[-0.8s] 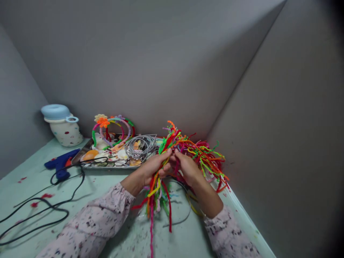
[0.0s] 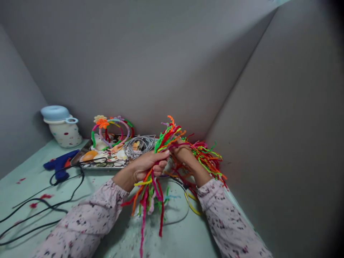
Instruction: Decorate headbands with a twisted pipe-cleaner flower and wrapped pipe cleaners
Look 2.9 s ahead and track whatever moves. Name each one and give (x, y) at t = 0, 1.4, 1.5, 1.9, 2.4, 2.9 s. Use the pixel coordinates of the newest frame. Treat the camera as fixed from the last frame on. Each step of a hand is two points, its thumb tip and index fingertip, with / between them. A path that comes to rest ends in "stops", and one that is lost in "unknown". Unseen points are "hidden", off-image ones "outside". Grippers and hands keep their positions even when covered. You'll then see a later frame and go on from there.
bundle of long multicolored pipe cleaners: (154, 166) (139, 148) (139, 149) (139, 149) (145, 153) (137, 148)
tangled bunch of short multicolored pipe cleaners: (206, 158) (196, 152) (195, 147) (207, 127) (157, 149) (153, 146)
left hand: (170, 153)/(166, 159) (151, 134)/(151, 142) (151, 134)/(151, 142) (151, 139)/(154, 139) (160, 146)/(155, 149) (150, 140)/(147, 143)
right hand: (173, 146)/(170, 144) (192, 156)/(193, 148) (196, 151)/(198, 146) (207, 136)/(209, 130) (160, 137)/(152, 145) (180, 145)/(178, 142)

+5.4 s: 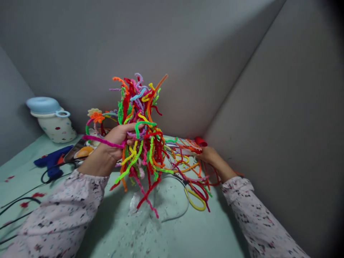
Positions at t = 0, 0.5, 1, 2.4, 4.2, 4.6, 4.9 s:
bundle of long multicolored pipe cleaners: hidden hidden (129, 137) (131, 138) hidden (151, 161) (153, 161)
tangled bunch of short multicolored pipe cleaners: hidden hidden (146, 133) (148, 134) (157, 133) stops
small bunch of mostly orange and red pipe cleaners: (198, 153) (214, 139) (237, 122) (225, 147) (169, 164) (173, 166) (172, 166)
long pink pipe cleaner: hidden (221, 133) (248, 125) (233, 160) (196, 196) (194, 189) (194, 188)
right hand: (195, 156)/(200, 155) (209, 138)/(207, 142) (229, 119)/(221, 124) (215, 140)/(217, 144) (165, 151)/(160, 159) (165, 158)/(163, 163) (164, 158)/(165, 165)

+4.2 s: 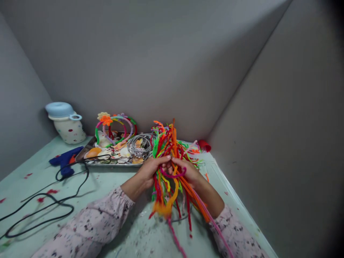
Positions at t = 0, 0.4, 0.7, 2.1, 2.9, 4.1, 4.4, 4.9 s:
bundle of long multicolored pipe cleaners: hidden (158, 167) (161, 167) (168, 174) (164, 169) (165, 167) (164, 167) (167, 167)
long pink pipe cleaner: (202, 203) (200, 197) (200, 196) (190, 196) (210, 193) (194, 191) (190, 191) (194, 193)
right hand: (172, 157)/(167, 165) (172, 164)/(170, 169) (171, 164)/(172, 171) (174, 154)/(170, 162) (178, 163)/(177, 161) unknown

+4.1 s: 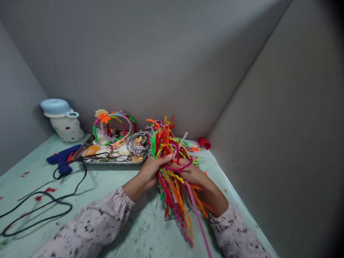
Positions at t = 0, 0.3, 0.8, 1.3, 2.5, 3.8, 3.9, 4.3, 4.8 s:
bundle of long multicolored pipe cleaners: (165, 165) (164, 165) (167, 165) (159, 160) (159, 164) (166, 170) (165, 170) (172, 178) (179, 182)
long pink pipe cleaner: (195, 188) (191, 188) (195, 190) (218, 173) (189, 198) hidden hidden hidden hidden
left hand: (173, 157)/(173, 154) (173, 157)/(171, 154) (175, 160)/(173, 155) (166, 157)/(166, 152) (167, 154)/(167, 156) (176, 162)/(179, 160) (176, 162)/(177, 160) (185, 177)/(183, 175) (192, 197)/(186, 193)

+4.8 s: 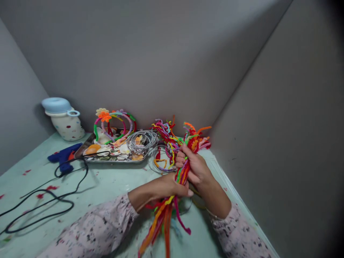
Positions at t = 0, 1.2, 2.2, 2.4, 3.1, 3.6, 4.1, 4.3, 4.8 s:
bundle of long multicolored pipe cleaners: (179, 181) (198, 182) (176, 181) (172, 176) (161, 164) (166, 166) (168, 170) (168, 171) (162, 165)
long pink pipe cleaner: hidden hidden (182, 196) (175, 195) (158, 182) (166, 192) (171, 190) (172, 190) (169, 182)
single red pipe cleaner: hidden hidden hidden hidden hidden hidden hidden (178, 156) (197, 150)
left hand: (191, 196)/(186, 192) (208, 204)/(200, 206) (189, 178)/(185, 176) (181, 172)/(181, 173) (172, 154)/(168, 156) (177, 161)/(175, 162) (180, 166)/(178, 161) (180, 166)/(179, 161) (173, 158)/(169, 158)
right hand: (182, 144)/(183, 152) (209, 134)/(209, 143) (183, 146)/(179, 149) (189, 143)/(184, 146) (188, 158)/(187, 158) (177, 155)/(175, 157) (178, 152)/(180, 158) (178, 152)/(179, 157) (206, 141)/(205, 143)

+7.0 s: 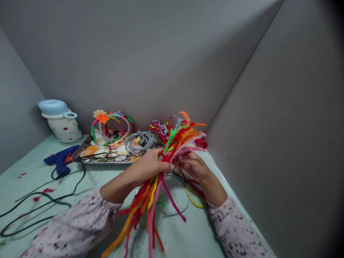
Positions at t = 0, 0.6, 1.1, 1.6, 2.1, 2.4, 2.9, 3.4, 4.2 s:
bundle of long multicolored pipe cleaners: (160, 166) (163, 169) (169, 198) (171, 167) (167, 162) (169, 162) (170, 166) (169, 165) (167, 162)
single red pipe cleaner: (175, 163) (173, 180) (170, 195) (170, 173) (169, 157) (169, 157) (170, 161) (170, 162) (169, 158)
left hand: (173, 169)/(174, 163) (162, 171)/(166, 170) (167, 214)/(168, 204) (177, 165)/(177, 169) (169, 155)/(170, 153) (165, 158)/(174, 154) (163, 164)/(159, 170) (168, 160)/(166, 162) (166, 158)/(169, 156)
right hand: (177, 157)/(176, 160) (169, 172)/(167, 173) (177, 189)/(177, 188) unknown

